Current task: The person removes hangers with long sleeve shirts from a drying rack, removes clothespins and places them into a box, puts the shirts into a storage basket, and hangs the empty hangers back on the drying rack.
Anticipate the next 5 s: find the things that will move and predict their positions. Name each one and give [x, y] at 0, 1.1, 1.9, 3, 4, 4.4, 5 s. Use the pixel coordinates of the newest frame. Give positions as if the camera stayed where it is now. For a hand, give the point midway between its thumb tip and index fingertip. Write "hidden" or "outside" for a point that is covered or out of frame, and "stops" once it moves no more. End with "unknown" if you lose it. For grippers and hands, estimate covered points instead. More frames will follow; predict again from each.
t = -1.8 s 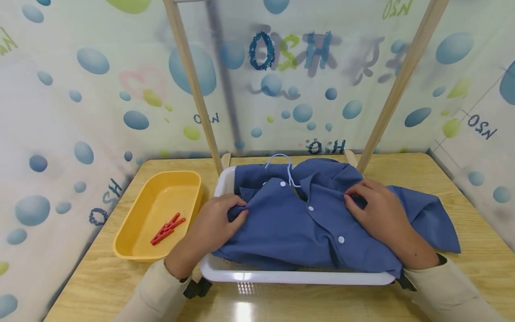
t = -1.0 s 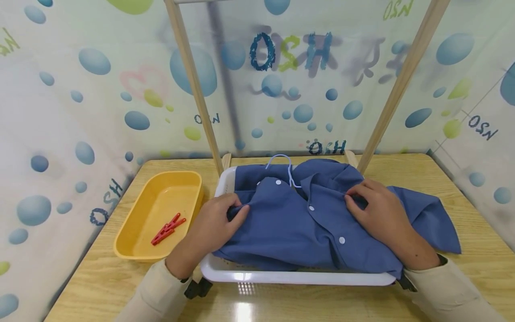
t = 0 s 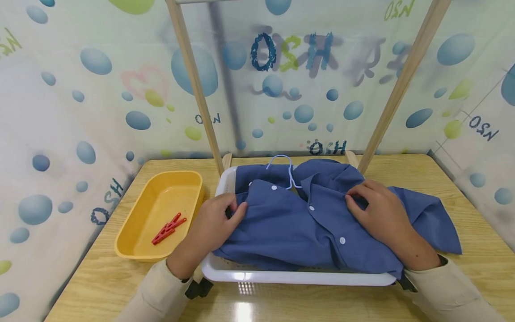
left hand: [235, 212] [237, 213] [247, 204] [245, 211] stops

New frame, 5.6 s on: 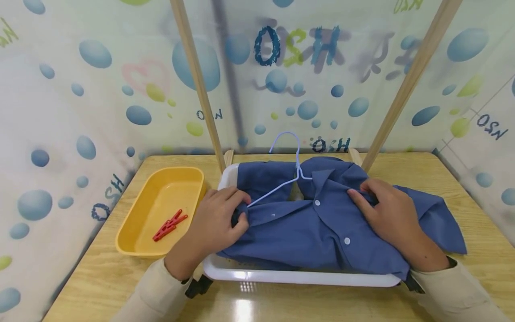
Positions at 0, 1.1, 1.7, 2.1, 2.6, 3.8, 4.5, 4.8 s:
light blue wire hanger: [299, 177] [312, 172] [315, 171] [313, 172] [318, 168] [319, 169] stops
left hand: [243, 208] [234, 205] [234, 207] [234, 209] [234, 207] [231, 214] [232, 217] [228, 216]
right hand: [352, 196] [369, 189] [371, 187] [368, 186] [371, 185] [374, 186] stops

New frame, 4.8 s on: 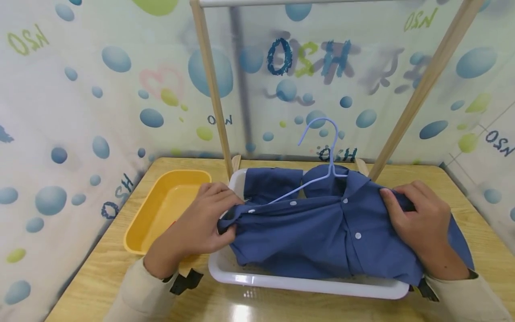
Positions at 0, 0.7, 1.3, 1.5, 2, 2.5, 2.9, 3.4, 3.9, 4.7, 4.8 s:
light blue wire hanger: [332, 174] [332, 174] [334, 172] [333, 171] [334, 170] [334, 170] [334, 171] [333, 172] [332, 174] [337, 170] [339, 165]

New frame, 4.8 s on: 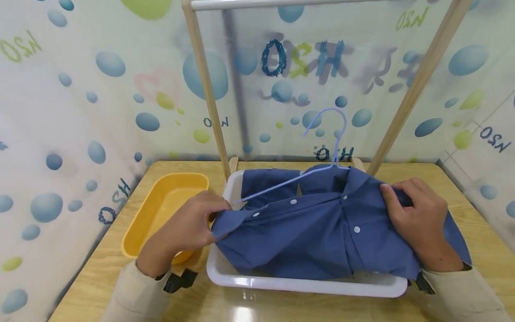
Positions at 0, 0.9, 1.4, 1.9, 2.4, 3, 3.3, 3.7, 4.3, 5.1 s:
light blue wire hanger: [335, 165] [335, 161] [327, 164] [320, 173] [309, 169] [293, 165] [282, 161] [258, 156] [239, 160] [229, 154]
left hand: [227, 227] [241, 218] [229, 186] [239, 202] [228, 201] [212, 197] [200, 192] [176, 190] [152, 192] [145, 189]
right hand: [384, 188] [381, 186] [377, 188] [370, 194] [363, 197] [356, 203] stops

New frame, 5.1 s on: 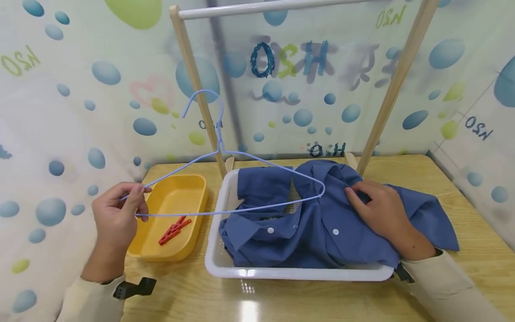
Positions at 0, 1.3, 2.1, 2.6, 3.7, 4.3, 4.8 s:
dark blue long sleeve shirt: [323, 219] [322, 219] [322, 218] [322, 218] [324, 219] [328, 218] [335, 220]
light blue wire hanger: [221, 153] [304, 146] [351, 125] [350, 126] [363, 121] [382, 111] [392, 108]
left hand: [142, 189] [214, 165] [248, 171] [253, 175] [258, 204] [315, 179] [353, 189]
right hand: [345, 194] [367, 193] [412, 187] [407, 187] [415, 184] [426, 178] [435, 175]

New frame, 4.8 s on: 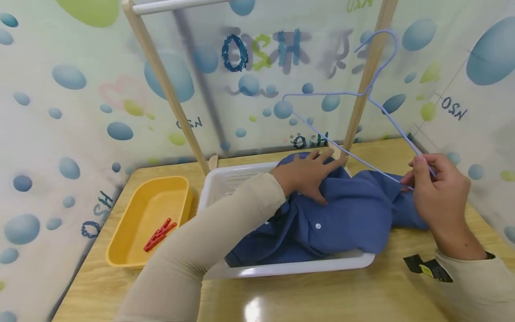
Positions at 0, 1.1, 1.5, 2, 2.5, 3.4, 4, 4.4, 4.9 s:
dark blue long sleeve shirt: [318, 213] [327, 215] [326, 203] [296, 186] [276, 198] [296, 222] [301, 225] [297, 219] [288, 222]
light blue wire hanger: [365, 97] [372, 94] [376, 92] [374, 94] [371, 96] [364, 99] [365, 99] [378, 91] [379, 77]
left hand: [333, 181] [339, 184] [325, 163] [272, 126] [249, 147] [309, 181] [337, 197] [316, 177] [298, 182]
right hand: [410, 162] [414, 161] [417, 160] [416, 161] [414, 162] [408, 163] [409, 163] [421, 159] [430, 150]

